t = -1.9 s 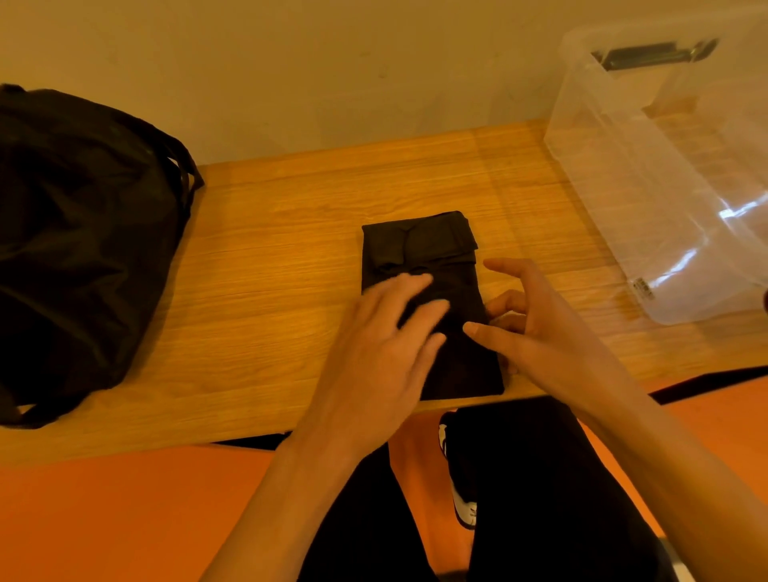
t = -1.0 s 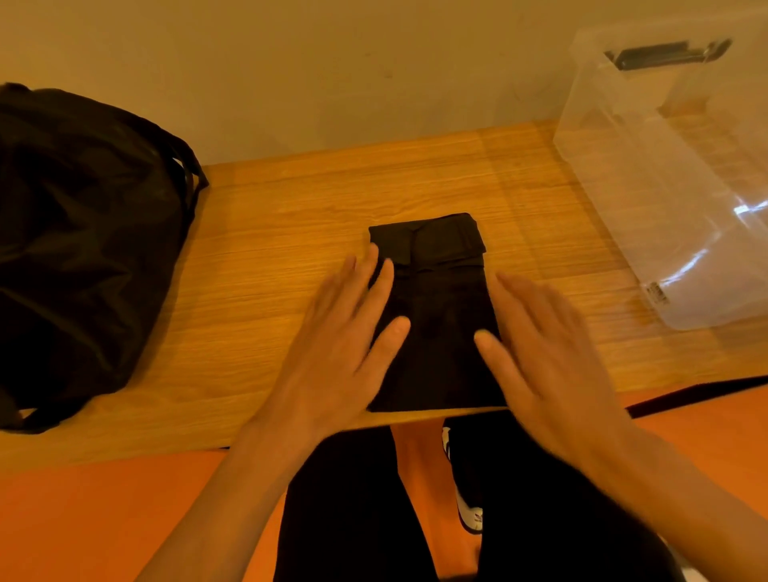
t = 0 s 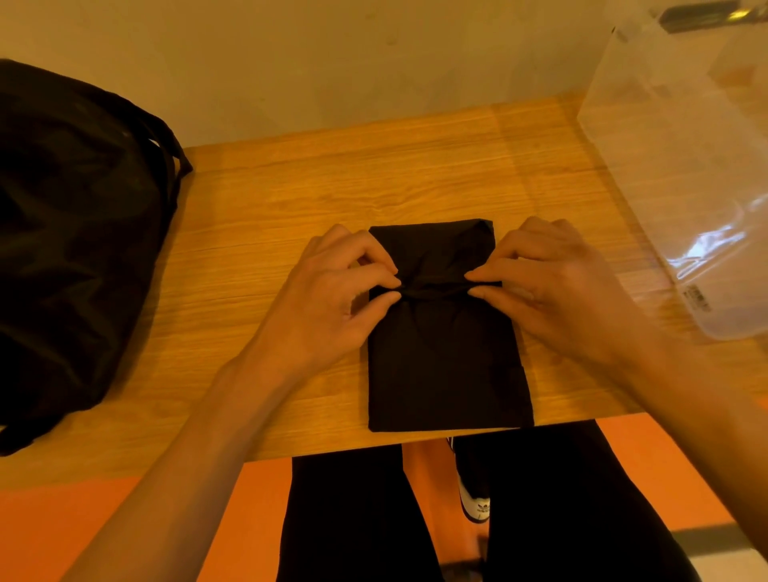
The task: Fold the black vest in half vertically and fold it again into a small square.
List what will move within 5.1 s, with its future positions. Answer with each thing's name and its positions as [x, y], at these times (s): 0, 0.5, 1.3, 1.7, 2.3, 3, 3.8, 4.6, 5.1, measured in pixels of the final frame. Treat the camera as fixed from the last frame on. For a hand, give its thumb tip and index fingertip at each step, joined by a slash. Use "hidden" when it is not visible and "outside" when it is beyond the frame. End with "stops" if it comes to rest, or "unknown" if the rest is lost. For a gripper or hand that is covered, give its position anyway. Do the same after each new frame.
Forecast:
black vest: [444, 326] [444, 328] [445, 330] [443, 326] [442, 346] [443, 354] [440, 316] stops
left hand: [399, 293]/[396, 283] [439, 248]/[420, 195] [418, 273]/[411, 215] [404, 385]/[402, 308] [388, 441]/[402, 405] [378, 328]/[378, 313] [380, 270]/[378, 270] [376, 257]/[374, 262] [381, 261]/[381, 261]
right hand: [475, 283]/[466, 271] [453, 243]/[455, 192] [441, 263]/[445, 205] [480, 332]/[475, 258] [512, 435]/[489, 393] [507, 322]/[502, 313] [488, 267]/[495, 274] [486, 247]/[486, 257] [484, 262]/[477, 248]

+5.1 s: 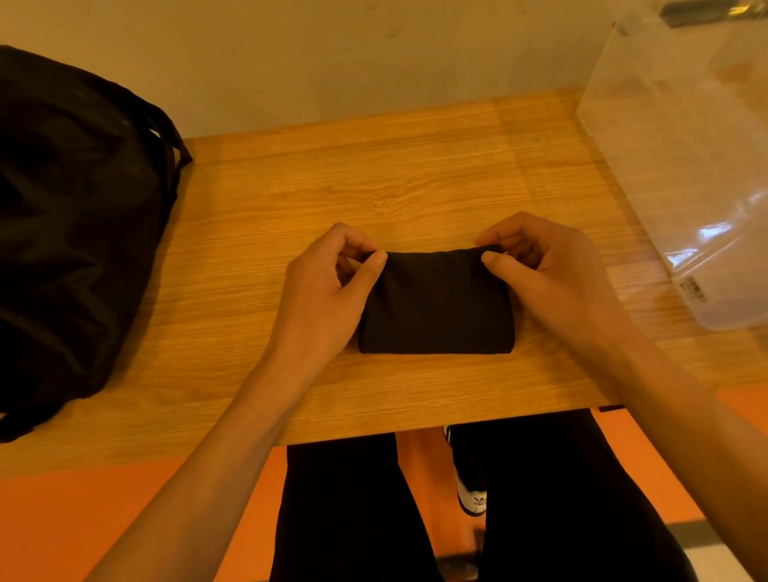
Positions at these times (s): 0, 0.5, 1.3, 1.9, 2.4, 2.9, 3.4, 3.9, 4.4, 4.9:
black vest: [438, 301] [444, 298] [438, 307] [429, 300] [432, 309] [427, 307] [488, 232] [522, 165] [561, 130] [565, 128]
left hand: [382, 251]/[382, 251] [456, 302]/[428, 229] [422, 294]/[409, 229] [428, 313]/[413, 237] [396, 303]/[385, 233] [403, 363]/[398, 292] [434, 260]/[446, 204] [490, 213]/[494, 149] [531, 149]/[543, 107] [527, 146]/[553, 99]
right hand: [484, 252]/[477, 239] [483, 249]/[473, 240] [455, 278]/[456, 225] [437, 306]/[445, 239] [480, 300]/[482, 229] [463, 362]/[450, 290] [507, 289]/[522, 234] [525, 223]/[547, 173] [534, 170]/[568, 138] [513, 178]/[569, 134]

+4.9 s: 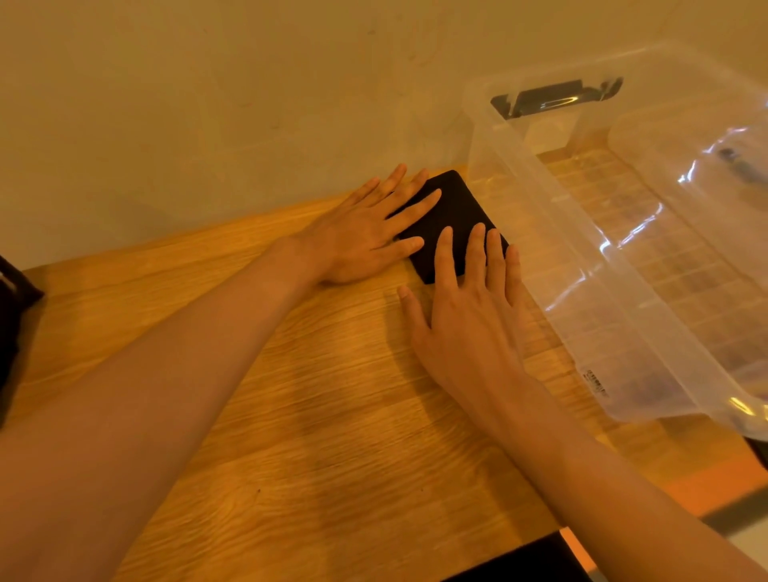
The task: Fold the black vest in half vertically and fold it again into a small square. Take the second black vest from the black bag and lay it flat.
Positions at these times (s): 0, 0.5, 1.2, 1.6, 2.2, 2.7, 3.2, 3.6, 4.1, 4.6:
left hand: [419, 237]/[436, 187] [302, 294]/[297, 225] outside outside outside outside unknown
right hand: [406, 280]/[454, 227] [377, 270]/[410, 215] outside outside outside unknown

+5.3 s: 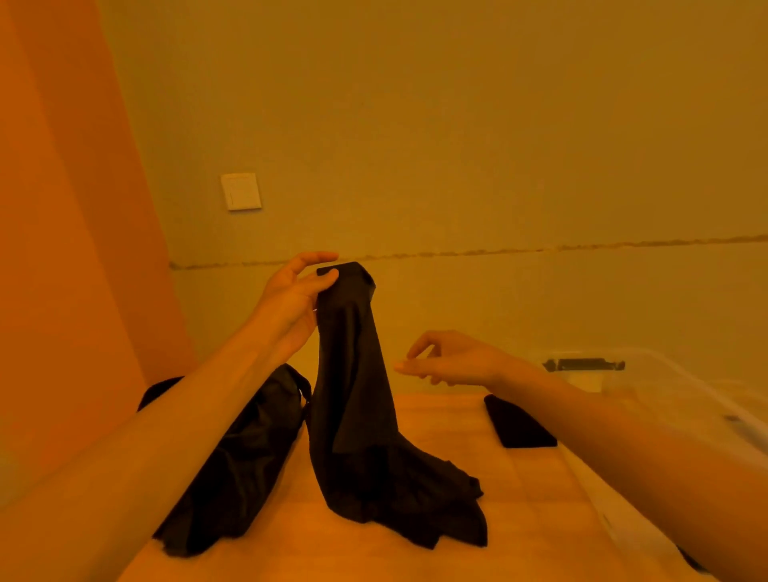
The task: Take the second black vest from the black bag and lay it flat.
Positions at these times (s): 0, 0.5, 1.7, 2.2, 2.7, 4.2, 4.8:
black vest: [366, 426] [368, 428] [403, 394] [398, 383] [407, 338] [392, 314] [392, 375]
left hand: [337, 272]/[339, 254] [328, 279]/[329, 256] [298, 258]/[288, 239] [296, 249]/[292, 236] [292, 171]/[287, 184] [219, 7]/[221, 9] [267, 143]/[265, 144]
right hand: [390, 357]/[410, 361] [391, 384]/[406, 406] [495, 261]/[486, 246] [494, 229]/[491, 215] [517, 150]/[517, 159] outside [490, 107]/[488, 126]

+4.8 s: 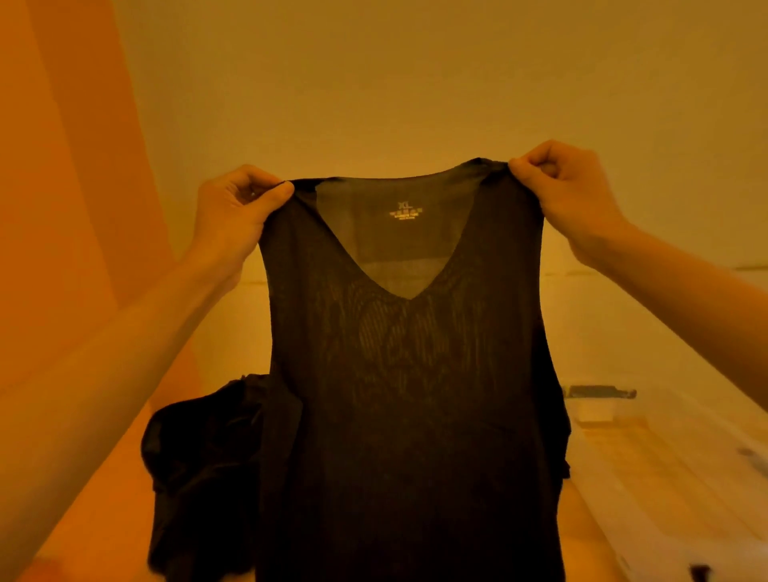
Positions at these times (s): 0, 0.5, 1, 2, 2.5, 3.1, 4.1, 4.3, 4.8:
black vest: [410, 414] [408, 510] [407, 512] [410, 532] [409, 536] [409, 556] [401, 567] [401, 570] [428, 540]
left hand: [293, 181]/[291, 183] [354, 358]/[350, 361] [357, 368]/[354, 372] [338, 513]/[320, 482] [326, 570]/[309, 550] outside outside outside outside
right hand: [512, 152]/[509, 169] [453, 350]/[458, 358] [448, 361]/[454, 369] [483, 494]/[494, 477] [507, 556]/[515, 532] outside outside outside outside

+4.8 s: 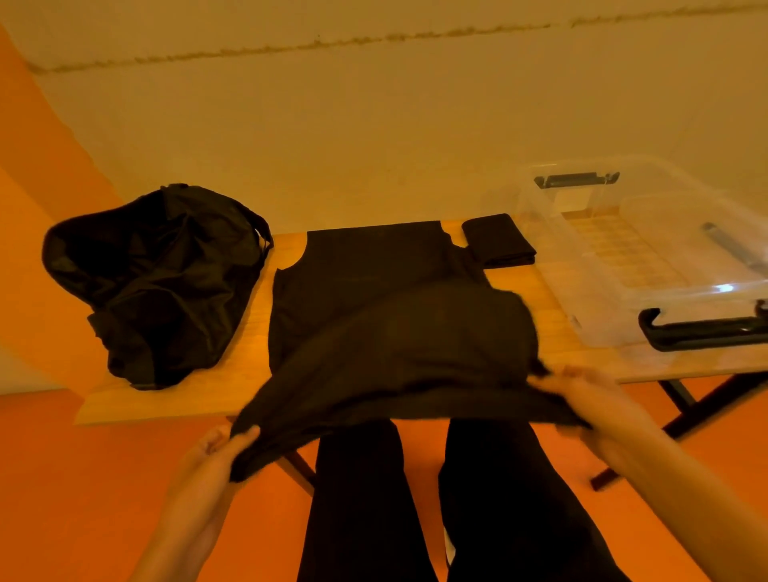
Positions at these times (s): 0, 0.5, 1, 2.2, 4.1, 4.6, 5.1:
black vest: [390, 318] [383, 353] [384, 353] [378, 354] [376, 380] [381, 318] [381, 299]
left hand: [257, 427]/[258, 426] [245, 455]/[254, 454] [228, 458]/[201, 484] [229, 500]/[234, 462] [164, 516]/[183, 485] [247, 277]/[247, 284] [266, 240]/[259, 244]
right hand: [525, 379]/[526, 380] [515, 450]/[514, 458] [542, 429]/[554, 414] [571, 430]/[554, 419] [603, 434]/[604, 427] [503, 256]/[501, 267] [476, 223]/[478, 232]

